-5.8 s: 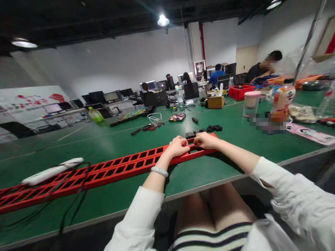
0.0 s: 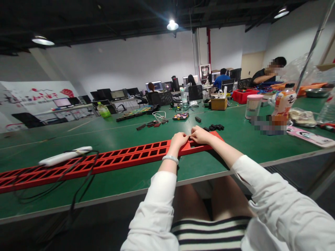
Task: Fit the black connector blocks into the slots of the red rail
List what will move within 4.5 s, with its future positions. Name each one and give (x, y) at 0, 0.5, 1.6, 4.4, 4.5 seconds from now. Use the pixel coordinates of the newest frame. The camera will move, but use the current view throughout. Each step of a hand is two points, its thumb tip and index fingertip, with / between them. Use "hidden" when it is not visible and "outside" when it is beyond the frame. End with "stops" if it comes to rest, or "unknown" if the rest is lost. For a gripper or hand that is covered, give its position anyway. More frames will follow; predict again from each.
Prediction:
right hand: (190, 138)/(191, 140) (193, 133)/(192, 132) (194, 137)/(192, 131) (194, 140)/(192, 136) (194, 140)/(192, 136)

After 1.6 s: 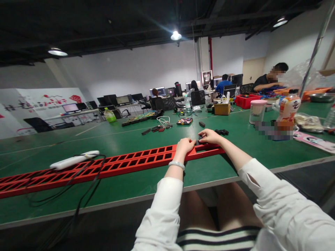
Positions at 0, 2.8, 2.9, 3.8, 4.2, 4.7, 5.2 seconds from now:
right hand: (200, 142)/(198, 135) (200, 145)/(197, 140) (200, 145)/(197, 141) (201, 142)/(198, 142) (201, 141)/(198, 142) (200, 141)/(197, 141) (204, 136)/(200, 137)

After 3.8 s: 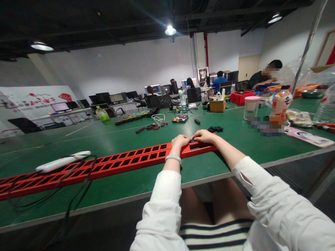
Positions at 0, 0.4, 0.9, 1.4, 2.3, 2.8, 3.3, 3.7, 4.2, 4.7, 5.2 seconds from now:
right hand: (195, 140)/(192, 140) (195, 139)/(192, 140) (195, 139)/(192, 139) (199, 134)/(195, 135) (194, 136)/(191, 135) (193, 136)/(191, 131) (196, 134)/(193, 129) (195, 135)/(192, 130) (195, 135)/(191, 127) (197, 138)/(191, 129) (196, 139)/(191, 131)

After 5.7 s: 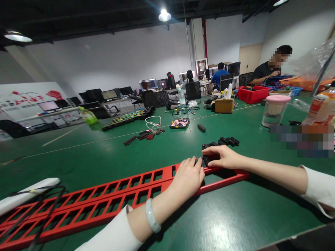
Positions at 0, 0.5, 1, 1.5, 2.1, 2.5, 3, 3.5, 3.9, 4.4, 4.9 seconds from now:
black connector block: hidden hidden hidden (205, 147) (204, 149) (203, 148) (205, 147) (210, 153) (211, 158) stops
right hand: (209, 167)/(202, 154) (209, 169)/(200, 155) (208, 169)/(201, 157) (208, 165)/(201, 161) (207, 152)/(206, 152) (207, 152)/(204, 152) (210, 152)/(206, 152) (212, 163)/(209, 154) (213, 168)/(206, 155) (212, 168)/(206, 158) (214, 166)/(206, 158)

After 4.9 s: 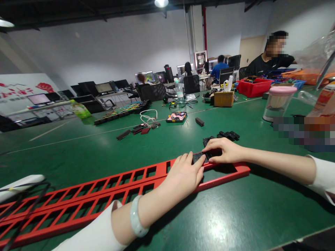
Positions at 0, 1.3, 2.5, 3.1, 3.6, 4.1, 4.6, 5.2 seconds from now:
black connector block: hidden (206, 140) (207, 143) (213, 152) (213, 153) stops
left hand: (201, 169)/(204, 156) (201, 168)/(204, 156) (202, 170)/(204, 157) (205, 175)/(209, 158) stops
right hand: (211, 162)/(202, 154) (210, 160)/(203, 155) (206, 147)/(202, 139) (217, 159)/(208, 145) (216, 162)/(207, 147) stops

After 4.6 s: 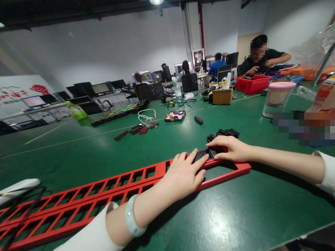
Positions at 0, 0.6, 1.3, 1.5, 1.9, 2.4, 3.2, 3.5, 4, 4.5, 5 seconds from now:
black connector block: (210, 138) (210, 138) (210, 138) (210, 138) (210, 138) (210, 138) (211, 139) (210, 138) (211, 135) (216, 143) (218, 148)
right hand: (216, 160)/(206, 147) (215, 160)/(205, 148) (215, 159)/(205, 148) (215, 159)/(206, 148) (215, 159)/(206, 149) (214, 157)/(207, 153) (216, 145)/(212, 144) (214, 144)/(211, 145) (215, 144)/(212, 142) (217, 152)/(214, 139) (219, 157)/(214, 144)

